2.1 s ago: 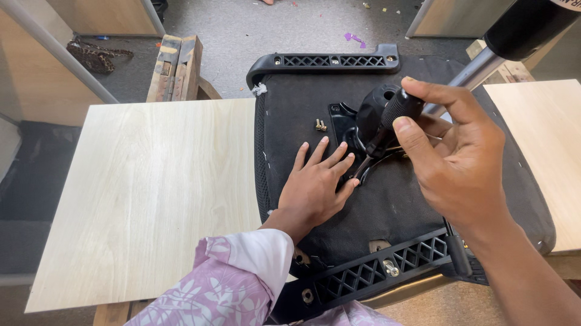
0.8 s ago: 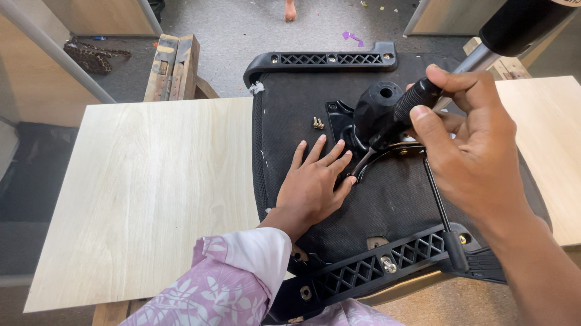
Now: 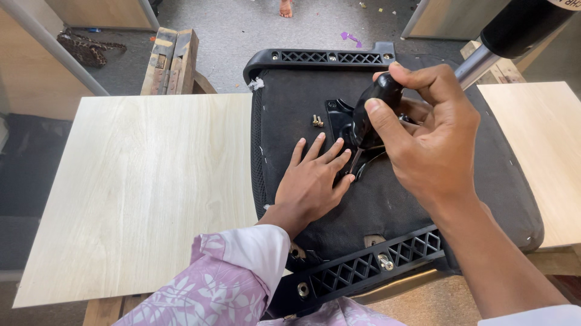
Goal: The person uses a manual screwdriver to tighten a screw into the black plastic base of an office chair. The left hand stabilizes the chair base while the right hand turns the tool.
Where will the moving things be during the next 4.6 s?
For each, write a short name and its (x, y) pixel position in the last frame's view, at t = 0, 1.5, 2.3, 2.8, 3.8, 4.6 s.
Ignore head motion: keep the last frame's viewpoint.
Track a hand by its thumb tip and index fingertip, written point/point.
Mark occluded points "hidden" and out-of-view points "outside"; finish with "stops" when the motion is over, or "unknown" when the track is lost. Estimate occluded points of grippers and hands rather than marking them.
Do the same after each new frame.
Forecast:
black-handled screwdriver: (371, 118) (389, 124) (386, 120) (399, 117) (397, 121) (385, 122)
right hand: (375, 103)/(391, 82) (396, 107)/(414, 85) (389, 113)/(404, 83) (421, 110)/(428, 76) (408, 121)/(432, 96) (398, 114)/(419, 87)

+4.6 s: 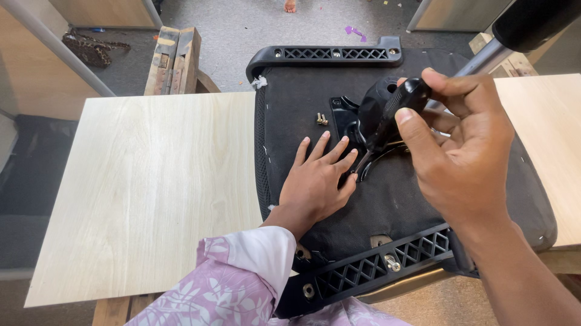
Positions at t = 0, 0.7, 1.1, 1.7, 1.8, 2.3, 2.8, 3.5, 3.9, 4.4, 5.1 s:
black-handled screwdriver: (390, 120) (397, 119) (394, 127) (398, 119) (401, 122) (400, 119) (400, 124) (404, 122) (420, 109) (410, 123) (403, 130)
right hand: (404, 112)/(426, 83) (407, 108)/(432, 78) (397, 112)/(436, 91) (409, 115)/(430, 76) (411, 113)/(440, 81) (418, 108)/(423, 67) (409, 115)/(421, 82) (412, 123)/(424, 72) (425, 99)/(450, 54) (412, 111)/(433, 68) (409, 128)/(421, 86)

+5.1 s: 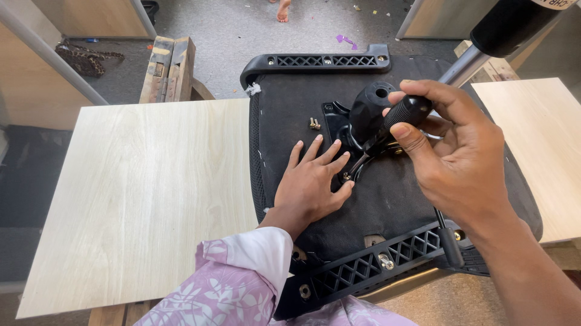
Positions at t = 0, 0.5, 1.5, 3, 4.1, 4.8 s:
right hand: (394, 128)/(403, 88) (386, 130)/(389, 92) (378, 138)/(382, 104) (404, 123)/(413, 89) (401, 127)/(407, 85) (383, 123)/(398, 83)

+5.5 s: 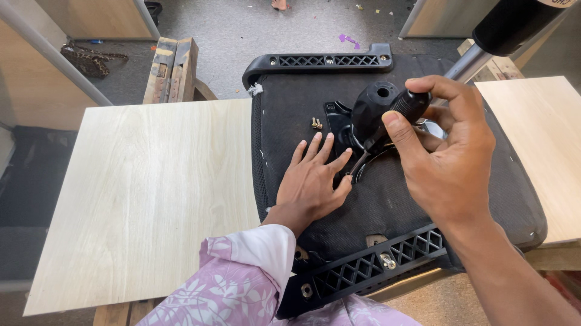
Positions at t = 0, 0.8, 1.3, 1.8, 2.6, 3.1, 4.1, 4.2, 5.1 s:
right hand: (388, 115)/(410, 85) (387, 116)/(392, 75) (385, 118)/(396, 79) (392, 112)/(407, 82) (387, 107)/(413, 87) (395, 121)/(411, 79) (389, 113)/(409, 85) (398, 116)/(412, 83) (386, 110)/(406, 73)

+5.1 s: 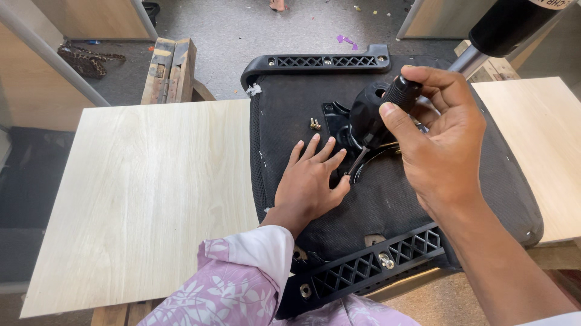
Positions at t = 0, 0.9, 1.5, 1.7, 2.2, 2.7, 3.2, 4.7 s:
right hand: (383, 110)/(403, 74) (389, 93)/(412, 68) (379, 103)/(402, 83) (390, 116)/(399, 74) (378, 104)/(408, 78) (385, 110)/(420, 77) (398, 120)/(426, 83) (401, 122)/(408, 82)

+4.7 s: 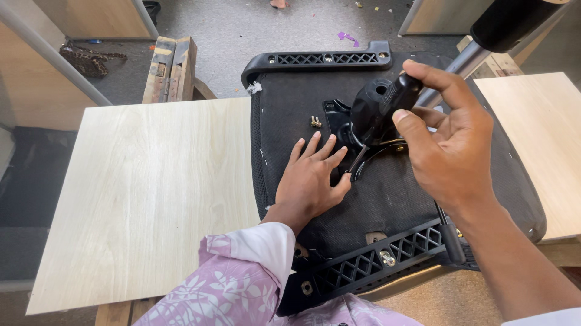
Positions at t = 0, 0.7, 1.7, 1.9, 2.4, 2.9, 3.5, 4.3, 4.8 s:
right hand: (401, 116)/(407, 76) (399, 107)/(413, 73) (376, 109)/(409, 78) (371, 106)/(416, 73) (401, 98)/(414, 62) (398, 107)/(405, 71) (402, 112)/(411, 76) (395, 112)/(398, 74) (384, 111)/(408, 81)

